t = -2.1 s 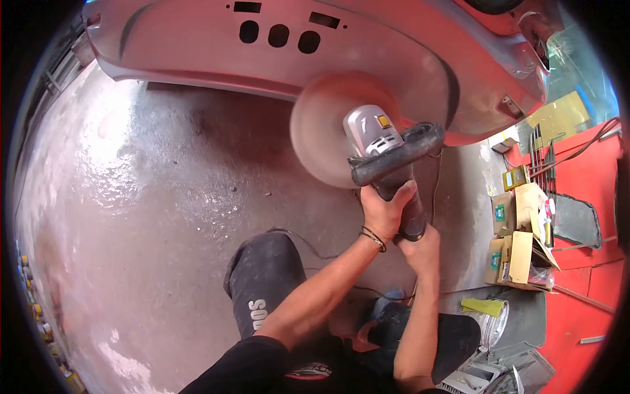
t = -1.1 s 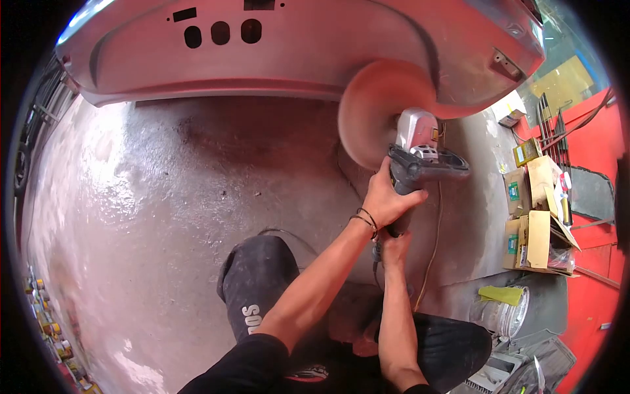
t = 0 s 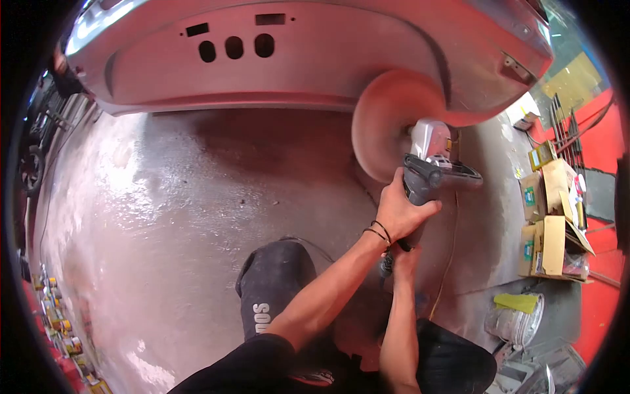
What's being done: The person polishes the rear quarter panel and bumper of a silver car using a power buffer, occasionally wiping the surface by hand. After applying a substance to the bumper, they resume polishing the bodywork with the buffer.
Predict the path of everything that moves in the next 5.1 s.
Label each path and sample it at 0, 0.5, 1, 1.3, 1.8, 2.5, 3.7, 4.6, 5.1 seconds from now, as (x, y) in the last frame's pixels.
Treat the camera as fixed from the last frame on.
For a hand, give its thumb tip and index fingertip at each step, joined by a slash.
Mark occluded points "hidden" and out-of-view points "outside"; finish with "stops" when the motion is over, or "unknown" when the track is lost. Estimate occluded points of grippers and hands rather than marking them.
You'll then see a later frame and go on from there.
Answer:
power buffer with round pad: (425, 156) (275, 98) (399, 140) (398, 156) (310, 142) (345, 119) (263, 124) (264, 134) (399, 154)
left hand: (438, 203)/(416, 172) (319, 138)/(315, 114) (410, 188)/(389, 154) (413, 198)/(393, 167) (358, 170)/(348, 152) (386, 166)/(379, 145) (294, 150)/(303, 139) (297, 153)/(305, 146) (434, 189)/(406, 174)
right hand: (386, 236)/(392, 233) (322, 193)/(336, 171) (359, 216)/(367, 207) (368, 228)/(374, 218) (364, 218)/(371, 197) (358, 204)/(370, 190) (337, 211)/(349, 191) (340, 216)/(349, 196) (419, 259)/(429, 255)

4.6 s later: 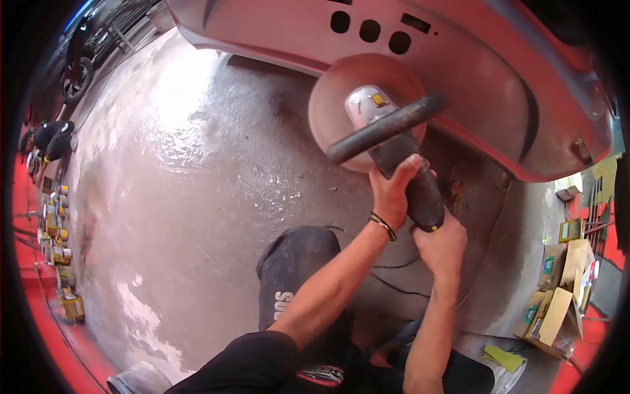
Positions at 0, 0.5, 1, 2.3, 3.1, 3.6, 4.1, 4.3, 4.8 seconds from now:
power buffer with round pad: (380, 126) (479, 189) (408, 151) (524, 218) (531, 207) (506, 190) (507, 179) (486, 140) (521, 152)
left hand: (416, 158)/(416, 153) (502, 229)/(480, 208) (443, 172)/(439, 171) (541, 252)/(530, 239) (539, 251)/(532, 222) (524, 241)/(514, 219) (522, 234)/(514, 204) (518, 199)/(509, 172) (537, 210)/(531, 183)
right hand: (419, 225)/(430, 210) (463, 284)/(470, 284) (443, 245)/(451, 234) (517, 291)/(519, 282) (483, 253)/(480, 255) (470, 249)/(472, 239) (460, 231)/(461, 225) (458, 214)/(463, 203) (487, 222)/(493, 211)

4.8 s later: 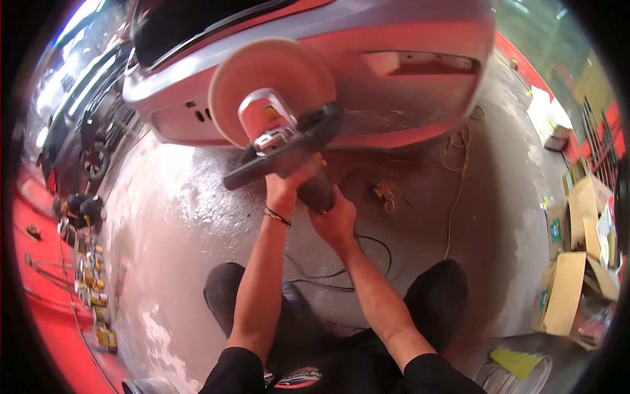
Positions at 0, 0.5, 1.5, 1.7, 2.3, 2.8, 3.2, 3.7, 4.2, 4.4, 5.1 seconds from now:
power buffer with round pad: (276, 133) (424, 147) (473, 146) (454, 153) (437, 162) (455, 150) (453, 152) (451, 154) (417, 161) (413, 167) (395, 173)
left hand: (311, 168)/(309, 148) (442, 197)/(416, 170) (475, 201)/(452, 166) (467, 209)/(443, 176) (442, 215)/(421, 178) (449, 204)/(432, 161) (453, 205)/(432, 171) (443, 208)/(429, 171) (421, 217)/(402, 181) (415, 222)/(394, 186) (403, 229)/(384, 191)
right hand: (311, 203)/(322, 191) (380, 224)/(382, 225) (417, 234)/(412, 233) (406, 239)/(404, 237) (374, 232)/(371, 227) (385, 217)/(383, 216) (386, 220)/(384, 221) (382, 226)/(381, 225) (351, 241)/(350, 237) (343, 246)/(342, 243) (334, 248)/(330, 243)

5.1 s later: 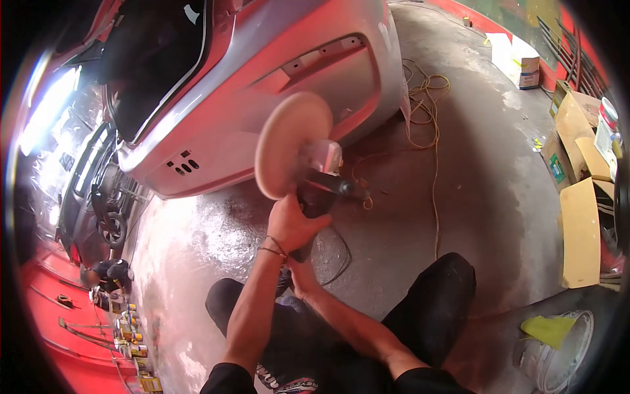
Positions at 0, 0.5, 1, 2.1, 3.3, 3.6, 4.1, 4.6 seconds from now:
power buffer with round pad: (315, 169) (353, 146) (326, 167) (326, 176) (279, 153) (327, 161) (345, 125) (339, 130)
left hand: (330, 217)/(306, 188) (347, 194)/(324, 163) (325, 213)/(304, 180) (353, 187)/(360, 183) (300, 184)/(309, 162) (342, 202)/(331, 178) (359, 174)/(346, 148) (356, 176)/(343, 151)
right hand: (282, 249)/(282, 246) (288, 224)/(279, 221) (272, 249)/(273, 245) (394, 243)/(407, 232) (342, 226)/(352, 208) (324, 245)/(328, 241) (335, 221)/(337, 220) (336, 222)/(339, 218)

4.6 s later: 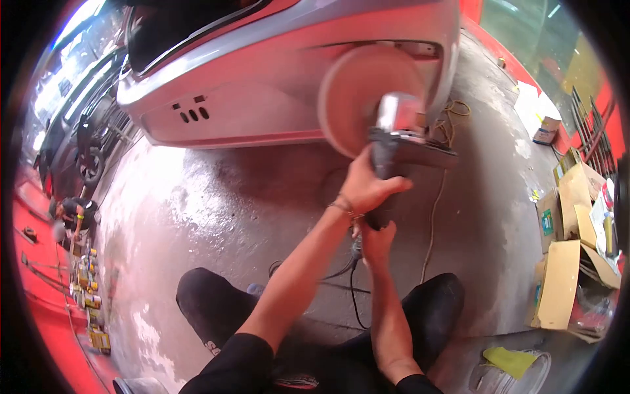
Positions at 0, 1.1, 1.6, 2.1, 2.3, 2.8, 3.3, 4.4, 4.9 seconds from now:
power buffer with round pad: (392, 128) (249, 140) (367, 139) (352, 154) (373, 152) (367, 148) (390, 164) (379, 159) (420, 129)
left hand: (406, 180)/(392, 150) (256, 181)/(239, 149) (358, 187)/(349, 142) (359, 202)/(340, 157) (368, 197)/(357, 153) (380, 199)/(364, 168) (423, 190)/(417, 182) (407, 194)/(397, 177) (436, 178)/(414, 151)
right hand: (356, 218)/(359, 214) (209, 203)/(218, 189) (282, 196)/(284, 185) (271, 205)/(268, 190) (284, 201)/(283, 186) (326, 224)/(329, 222) (436, 250)/(446, 239) (393, 241)/(398, 229) (391, 223)/(390, 221)

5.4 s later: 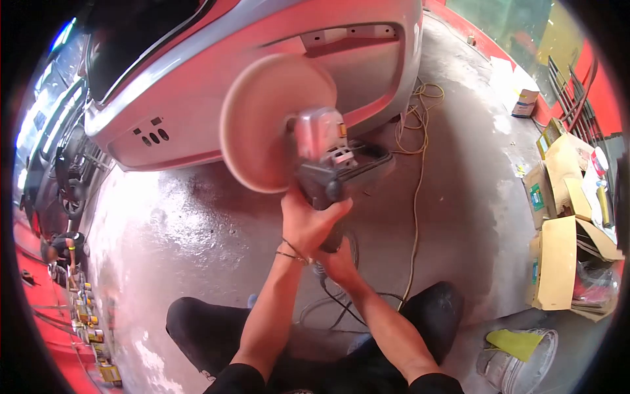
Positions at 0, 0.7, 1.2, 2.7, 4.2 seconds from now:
power buffer with round pad: (315, 153) (326, 137) (224, 142) (295, 67) (339, 138)
left hand: (351, 198)/(329, 169) (346, 188)/(324, 162) (254, 172)/(267, 153) (300, 135)/(297, 94) (338, 191)/(326, 150)
right hand: (308, 245)/(312, 238) (300, 230)/(307, 219) (297, 226)/(307, 205) (297, 182)/(302, 185) (268, 207)/(276, 196)

